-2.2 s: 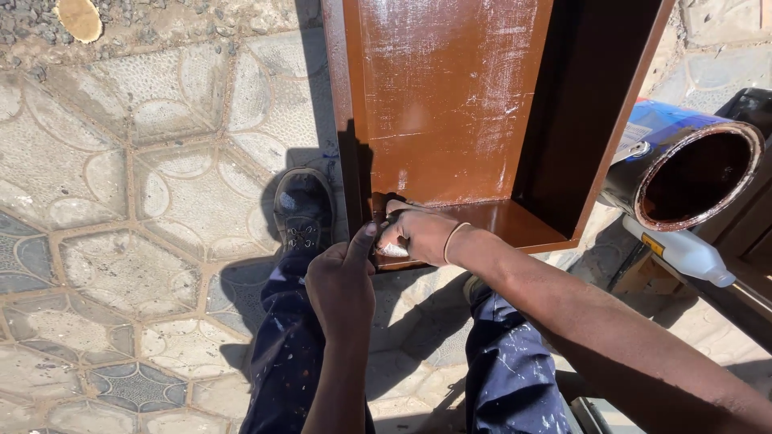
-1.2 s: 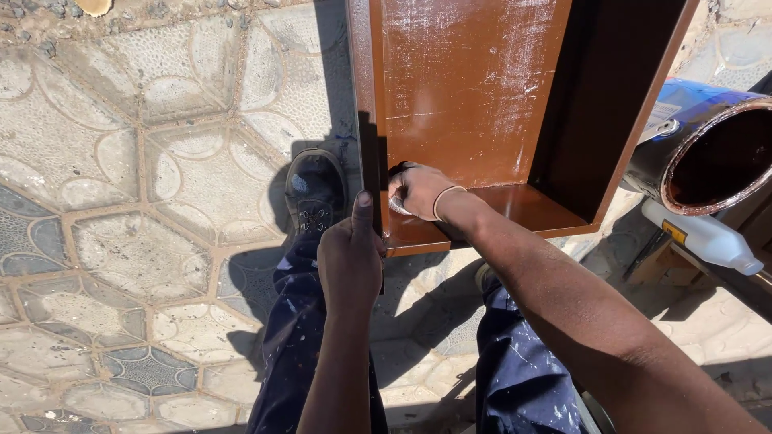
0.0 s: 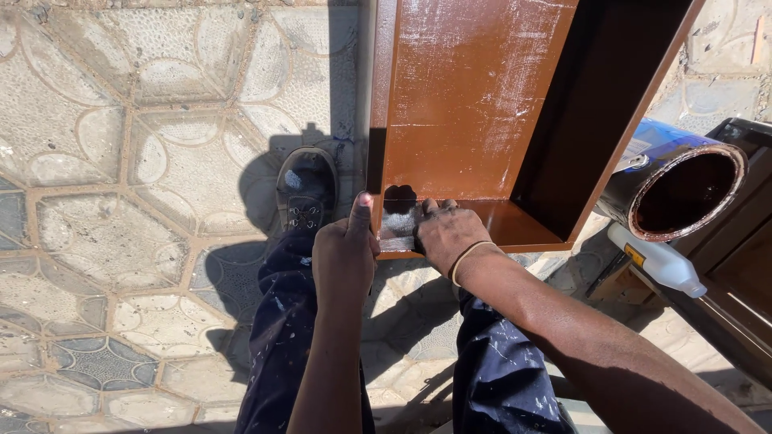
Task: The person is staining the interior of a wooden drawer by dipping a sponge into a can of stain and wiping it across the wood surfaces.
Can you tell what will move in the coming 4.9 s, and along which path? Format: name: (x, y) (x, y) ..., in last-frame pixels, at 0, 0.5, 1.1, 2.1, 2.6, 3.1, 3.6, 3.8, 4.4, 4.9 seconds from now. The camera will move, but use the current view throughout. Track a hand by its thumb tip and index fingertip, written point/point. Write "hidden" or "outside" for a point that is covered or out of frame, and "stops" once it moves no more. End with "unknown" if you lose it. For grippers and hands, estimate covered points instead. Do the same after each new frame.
brown wooden drawer: (501, 115) (509, 116) (502, 115) (481, 130) (491, 133) (509, 139) (492, 138) (492, 138) (499, 131) (499, 131)
cloth-wrapped staining sponge: (422, 215) (392, 240) (392, 238) (574, 246) (450, 260) (437, 290) (473, 278) (601, 268) (458, 241) (401, 310)
left hand: (361, 197)/(377, 255) (365, 197)/(381, 257) (355, 198)/(371, 257) (352, 199)/(373, 260) (371, 201)/(389, 261) (378, 185)/(393, 248) (396, 195)/(404, 234) (394, 191)/(403, 231) (339, 175)/(363, 213) (332, 175)/(358, 209)
right hand: (433, 238)/(434, 235) (393, 263)/(396, 248) (394, 223)/(392, 227) (565, 257)/(572, 246) (442, 271)/(451, 277) (445, 292)/(442, 279) (481, 279)/(473, 274) (611, 271)/(603, 270) (466, 219)/(460, 220) (407, 313)/(407, 308)

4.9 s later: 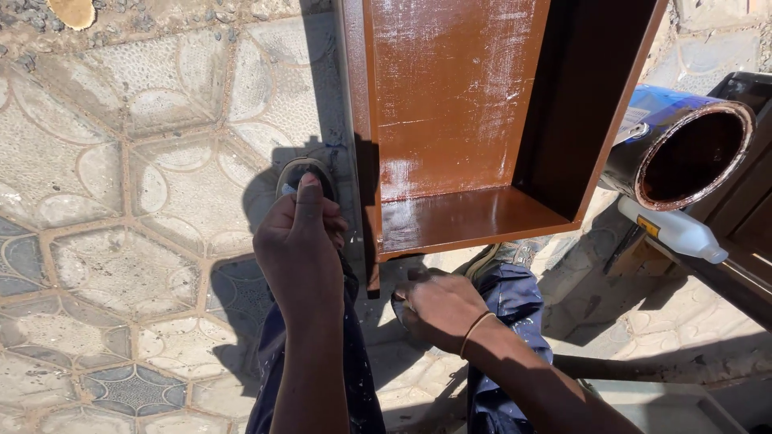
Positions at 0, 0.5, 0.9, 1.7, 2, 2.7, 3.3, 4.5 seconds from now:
cloth-wrapped staining sponge: (403, 309) (520, 277) (666, 224) (627, 155) (633, 174) (651, 187) (643, 188) (532, 209)
left hand: (308, 181)/(339, 212) (396, 189)/(416, 229) (599, 281)/(579, 244) (615, 286)/(585, 255) (611, 285)/(585, 258) (608, 279)/(584, 253) (520, 240)/(511, 236) (366, 189)/(404, 245)
right hand: (409, 311)/(409, 306) (530, 256)/(521, 265) (696, 231)/(684, 220) (628, 158)/(633, 145) (662, 161)/(649, 168) (670, 171)/(653, 176) (658, 170)/(647, 173) (527, 193)/(529, 199)

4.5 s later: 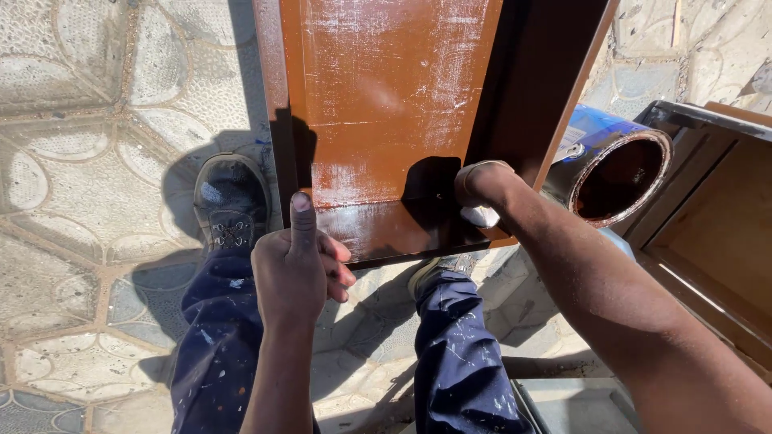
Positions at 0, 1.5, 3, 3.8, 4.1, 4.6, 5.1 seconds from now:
cloth-wrapped staining sponge: (479, 213) (496, 234) (460, 186) (355, 244) (354, 252) (350, 271) (516, 238)
left hand: (299, 196)/(344, 257) (340, 209)/(347, 255) (333, 204)/(351, 262) (293, 197)/(345, 266) (292, 198)/(339, 265) (281, 195)/(330, 269) (274, 195)/(327, 267)
right hand: (475, 197)/(477, 203) (497, 224)/(508, 227) (463, 193)/(466, 199) (353, 239)/(360, 236) (502, 229)/(509, 234) (340, 292)/(343, 272) (516, 238)/(525, 231)

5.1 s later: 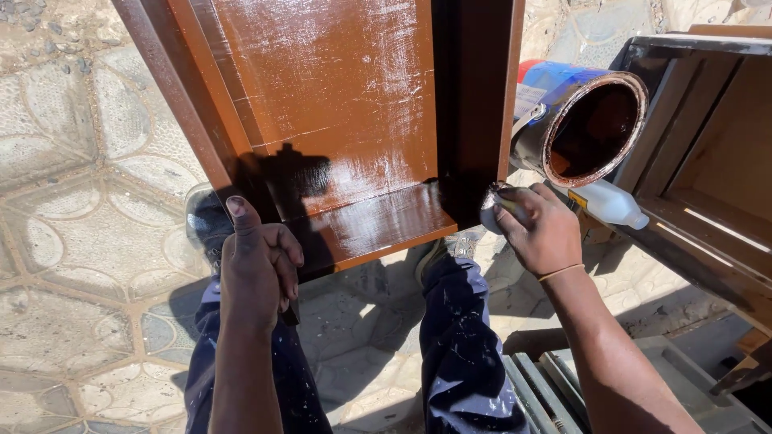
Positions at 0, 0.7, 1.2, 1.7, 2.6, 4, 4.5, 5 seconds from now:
brown wooden drawer: (338, 121) (338, 121) (338, 121) (338, 121) (327, 93) (267, 68) (309, 126) (301, 124)
cloth-wrapped staining sponge: (495, 207) (365, 256) (468, 259) (352, 285) (415, 231) (496, 249) (478, 247) (482, 237)
left hand: (223, 209)/(297, 267) (219, 210)/(297, 264) (208, 208)/(294, 263) (199, 215)/(293, 251) (239, 209)/(160, 179) outside outside outside
right hand: (494, 207)/(503, 199) (364, 271)/(370, 270) (480, 259)/(473, 252) (356, 287)/(349, 285) (431, 224)/(422, 215) (520, 251)/(506, 231) (503, 246)/(481, 224) (507, 240)/(487, 219)

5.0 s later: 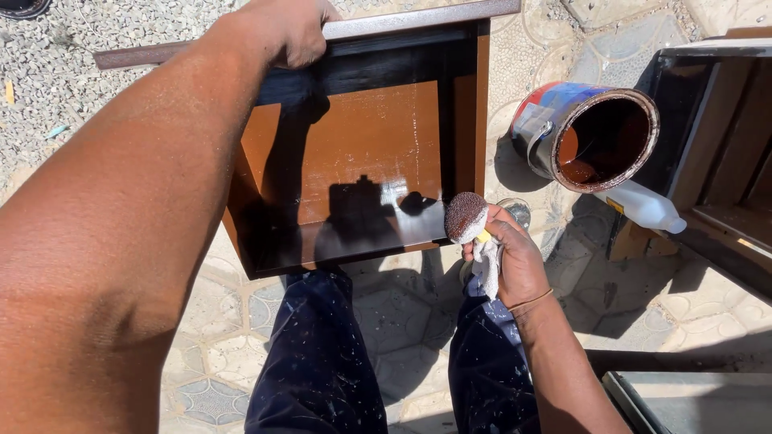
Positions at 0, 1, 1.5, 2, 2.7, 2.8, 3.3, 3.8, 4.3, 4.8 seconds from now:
brown wooden drawer: (350, 151) (329, 140) (351, 142) (346, 140) (341, 158) stops
cloth-wrapped staining sponge: (468, 223) (508, 209) (530, 208) (557, 190) (556, 140) (555, 138) (561, 147) (572, 158) (586, 155) (569, 133)
left hand: (298, 52)/(335, 43) (378, 26)/(350, 16) (393, 8)/(371, 6) (382, 27)/outside (489, 279)/(461, 250) (481, 277)/(460, 250) (477, 269)/(469, 251) (479, 271)/(477, 254) (474, 272)/(472, 255) (503, 292)/(500, 249)
right hand: (489, 225)/(473, 208) (530, 211)/(517, 193) (553, 213)/(540, 198) (581, 188)/(574, 184) (562, 146)/(567, 132) (560, 146)/(566, 129) (575, 136)/(572, 130) (591, 145)/(581, 147) (596, 135)/(590, 141) (564, 133)/(571, 122)

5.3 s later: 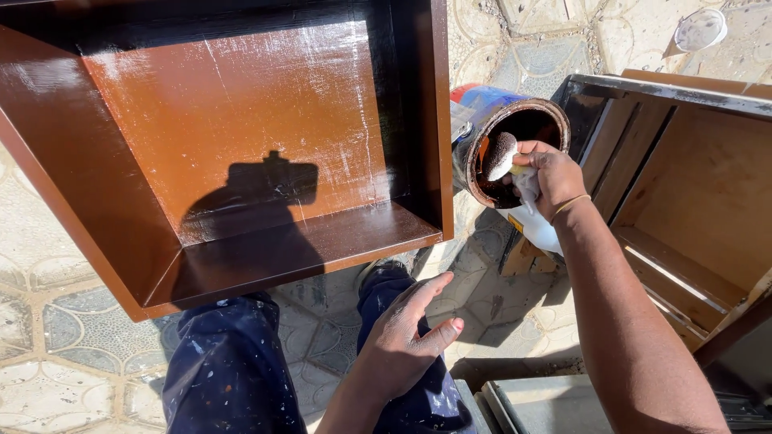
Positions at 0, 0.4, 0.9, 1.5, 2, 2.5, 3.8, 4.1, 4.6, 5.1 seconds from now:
cloth-wrapped staining sponge: (502, 158) (496, 161) (496, 170) (510, 166) (333, 217) (221, 218) (239, 235) (243, 255) (218, 260) (211, 238)
left hand: (458, 327)/(450, 277) (458, 325)/(449, 277) (454, 322)/(447, 275) (440, 319)/(438, 281) (320, 311)/(294, 367) (153, 273)/(133, 347) (163, 244)/(133, 324) (161, 252)/(152, 328) (183, 246)/(184, 317) (168, 263)/(159, 339)
right hand: (525, 161)/(516, 149) (519, 161)/(513, 150) (519, 165)/(506, 157) (520, 148)/(516, 163) (344, 202)/(322, 200) (226, 231)/(213, 230) (288, 187)/(283, 187) (287, 191)/(284, 190) (250, 234)/(252, 231) (223, 235)/(227, 232)

